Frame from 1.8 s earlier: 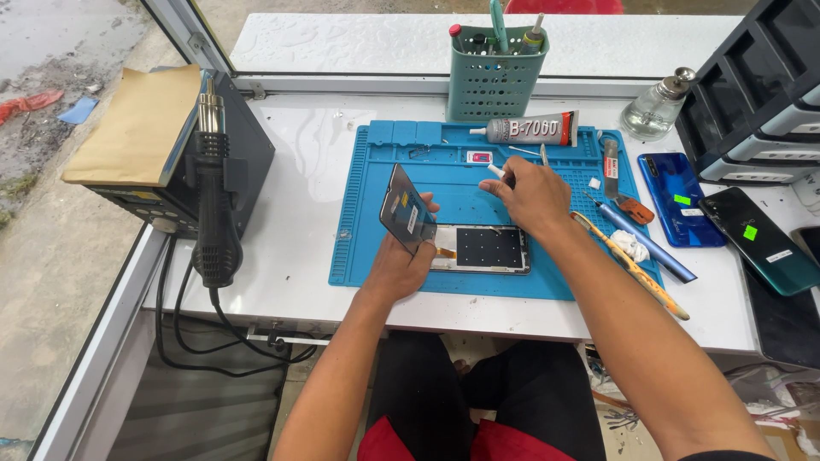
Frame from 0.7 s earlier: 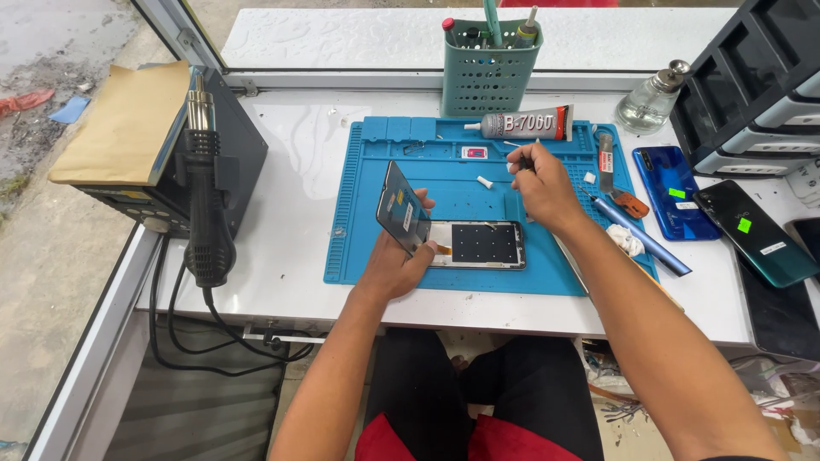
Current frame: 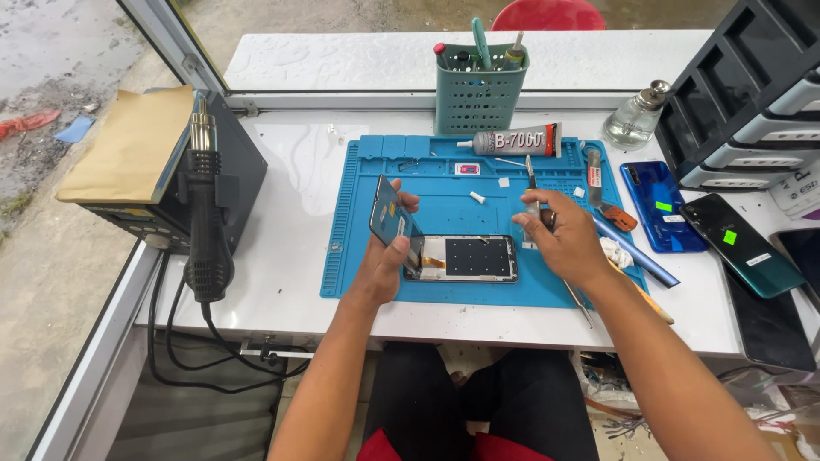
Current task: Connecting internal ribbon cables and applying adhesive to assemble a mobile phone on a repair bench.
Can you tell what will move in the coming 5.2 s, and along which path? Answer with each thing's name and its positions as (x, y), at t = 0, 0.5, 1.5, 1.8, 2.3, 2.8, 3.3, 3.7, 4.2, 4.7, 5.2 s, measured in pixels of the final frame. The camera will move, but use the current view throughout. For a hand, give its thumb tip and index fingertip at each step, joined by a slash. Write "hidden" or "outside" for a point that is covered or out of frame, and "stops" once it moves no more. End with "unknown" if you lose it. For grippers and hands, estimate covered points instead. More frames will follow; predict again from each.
phone display panel: (392, 220) (398, 225) (415, 214) (416, 211) (410, 215) stops
small yellow glue tube: (547, 219) (559, 235) (467, 235) (448, 228) (439, 229) (436, 229) (435, 230) (434, 229) (440, 230) (446, 230) (455, 229)
left hand: (404, 237)/(397, 184) (407, 249)/(396, 184) (425, 270)/(422, 187) (430, 263)/(419, 184) (429, 258)/(410, 183) stops
right hand: (524, 216)/(524, 197) (557, 246)/(543, 224) (470, 244)/(469, 231) (452, 234)/(449, 219) (443, 235)/(438, 221) (442, 234)/(436, 222) (440, 235)/(436, 222) (441, 233)/(437, 222) (444, 233)/(441, 223) (450, 234)/(447, 225) (459, 235)/(459, 226)

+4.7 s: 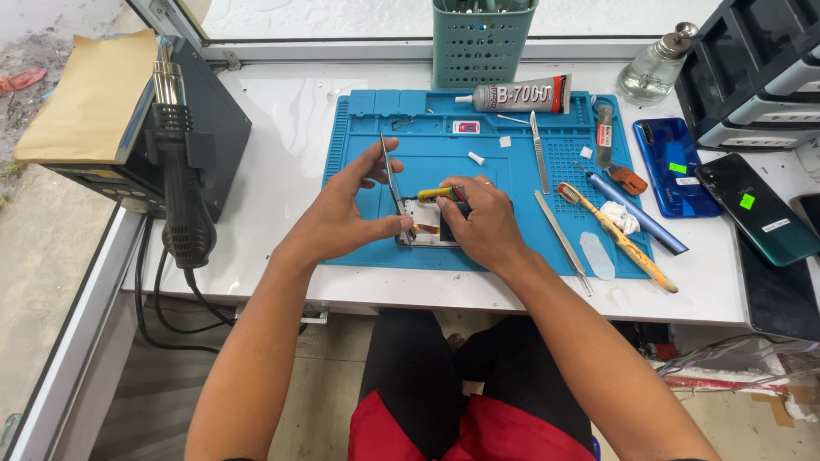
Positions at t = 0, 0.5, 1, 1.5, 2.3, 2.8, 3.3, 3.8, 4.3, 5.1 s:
phone display panel: (391, 178) (396, 181) (397, 181) (396, 180) (404, 176) (409, 178) stops
small yellow glue tube: (439, 193) (449, 192) (448, 194) (451, 193) (471, 194) (490, 195) (508, 193) (530, 194) (517, 194) (519, 195)
left hand: (414, 229)/(394, 143) (416, 229)/(397, 142) (416, 228)/(398, 141) (418, 228)/(398, 141) (419, 227)/(403, 141) (421, 227)/(407, 141) stops
right hand: (444, 198)/(441, 188) (454, 199)/(453, 190) (451, 202)/(451, 192) (454, 201)/(454, 191) (474, 198)/(475, 191) (493, 198)/(494, 190) (513, 198)/(514, 191) (534, 198)/(534, 187) (520, 200)/(522, 190) (523, 200)/(526, 188)

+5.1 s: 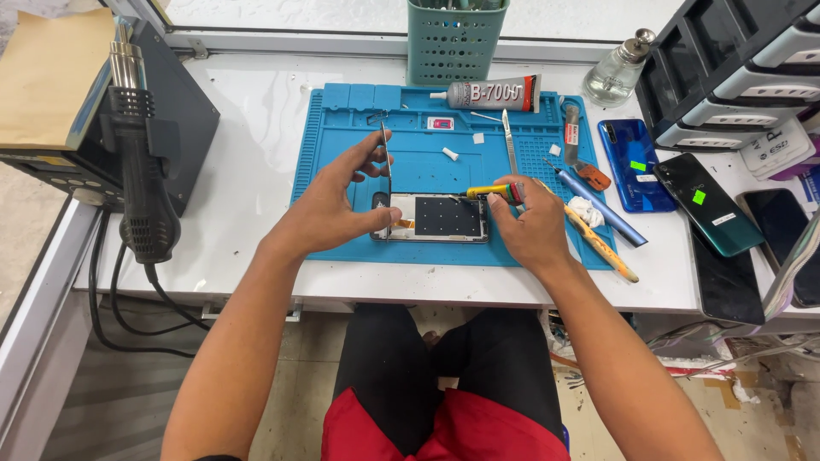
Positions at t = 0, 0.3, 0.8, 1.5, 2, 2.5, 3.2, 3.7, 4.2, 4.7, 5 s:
phone display panel: (387, 170) (386, 170) (388, 171) (390, 170) (389, 169) (390, 173) (389, 170) (391, 170) (394, 167) (437, 168) (442, 168)
small yellow glue tube: (491, 191) (496, 190) (505, 191) (506, 192) (510, 193) (514, 194) (516, 197) (511, 200) (516, 207) (429, 239) (408, 238)
left hand: (395, 220)/(383, 135) (396, 219)/(382, 135) (397, 221)/(384, 135) (397, 220)/(385, 136) (396, 221)/(384, 136) (399, 222)/(386, 137) (397, 221)/(385, 136) (398, 225)/(386, 137) (400, 222)/(387, 138) (422, 209)/(439, 133) (423, 210)/(444, 136)
right hand: (495, 195)/(497, 184) (500, 196)/(501, 184) (510, 195)/(511, 185) (510, 196)/(511, 186) (515, 196)/(515, 187) (519, 198)/(520, 188) (519, 199)/(522, 189) (513, 203)/(515, 194) (518, 208)/(522, 200) (432, 245)/(434, 228) (410, 241)/(410, 228)

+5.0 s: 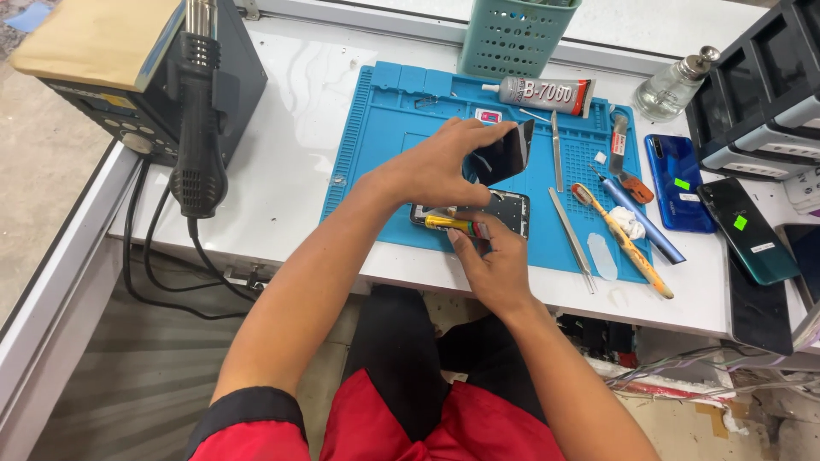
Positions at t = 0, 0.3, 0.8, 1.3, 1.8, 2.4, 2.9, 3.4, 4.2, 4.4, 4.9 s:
small yellow glue tube: (454, 224) (449, 223) (449, 223) (452, 221) (450, 220) (459, 215) (456, 215) (460, 215) (467, 214) (468, 215) (477, 214)
right hand: (455, 227)/(456, 214) (451, 223)/(451, 213) (452, 221)/(452, 214) (459, 223)/(457, 219) (456, 221)/(454, 220) (467, 215)/(463, 216) (463, 215)/(459, 214) (465, 217)/(461, 209) (471, 215)/(465, 203) (474, 215)/(467, 204) (480, 218)/(474, 204)

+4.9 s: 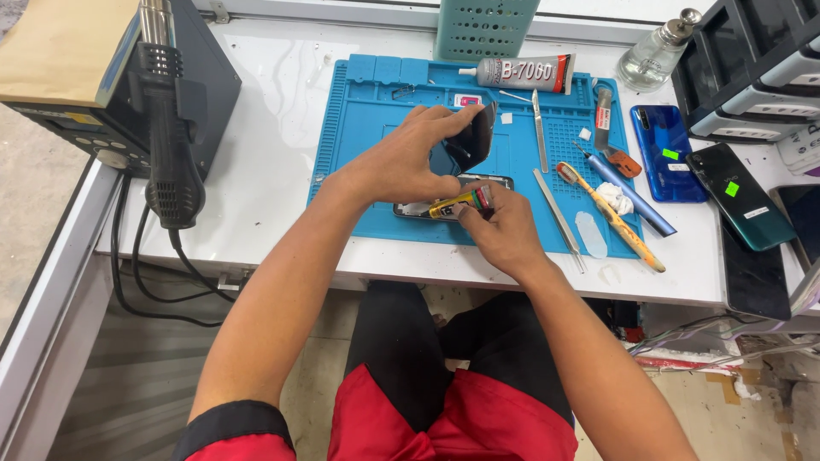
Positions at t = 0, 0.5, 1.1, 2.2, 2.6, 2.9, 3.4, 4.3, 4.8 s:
small yellow glue tube: (459, 202) (469, 201) (482, 202) (504, 207) (509, 209) (513, 208) (527, 209) (548, 212) (556, 214)
right hand: (462, 206)/(456, 193) (475, 204)/(468, 192) (487, 205)/(479, 193) (507, 208)/(501, 196) (513, 210)/(507, 197) (516, 211)/(511, 199) (532, 215)/(527, 205) (551, 219)/(547, 208) (561, 220)/(556, 209)

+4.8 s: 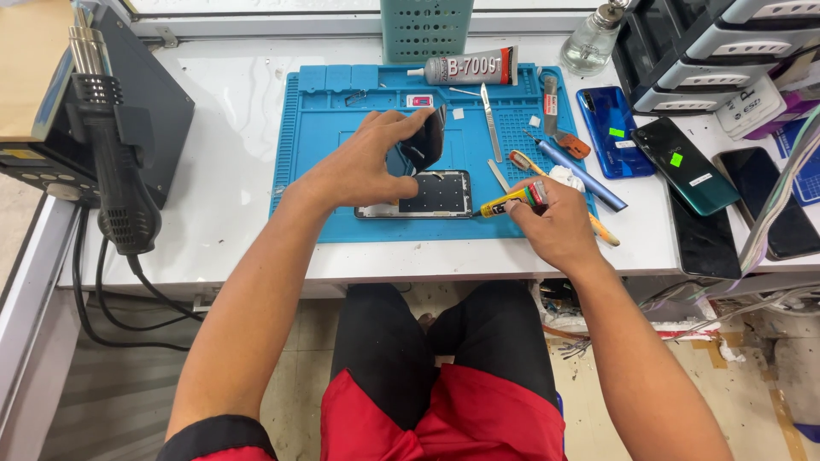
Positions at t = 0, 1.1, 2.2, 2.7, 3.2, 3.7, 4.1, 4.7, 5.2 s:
phone display panel: (423, 141) (417, 142) (417, 139) (434, 187) (431, 194) (427, 194) (419, 194) stops
small yellow glue tube: (511, 200) (513, 196) (509, 183) (586, 194) (602, 205) (599, 198) (602, 200) (518, 201) (496, 168)
small white glue cap: hidden hidden hidden (427, 129) (427, 129) (427, 129) (427, 129) (434, 132) (446, 128)
left hand: (407, 190)/(425, 113) (401, 191)/(418, 115) (406, 189)/(416, 110) (422, 218)/(448, 167) (427, 226)/(442, 171) (428, 226)/(434, 176) (430, 221)/(436, 166) (423, 139)/(437, 124) (449, 135)/(453, 126)
right hand: (516, 205)/(511, 195) (519, 202)/(517, 193) (509, 185)/(513, 176) (580, 194)/(585, 183) (597, 204)/(603, 194) (599, 210)/(608, 197) (605, 215)/(604, 197) (527, 204)/(511, 190) (494, 181)/(501, 153)

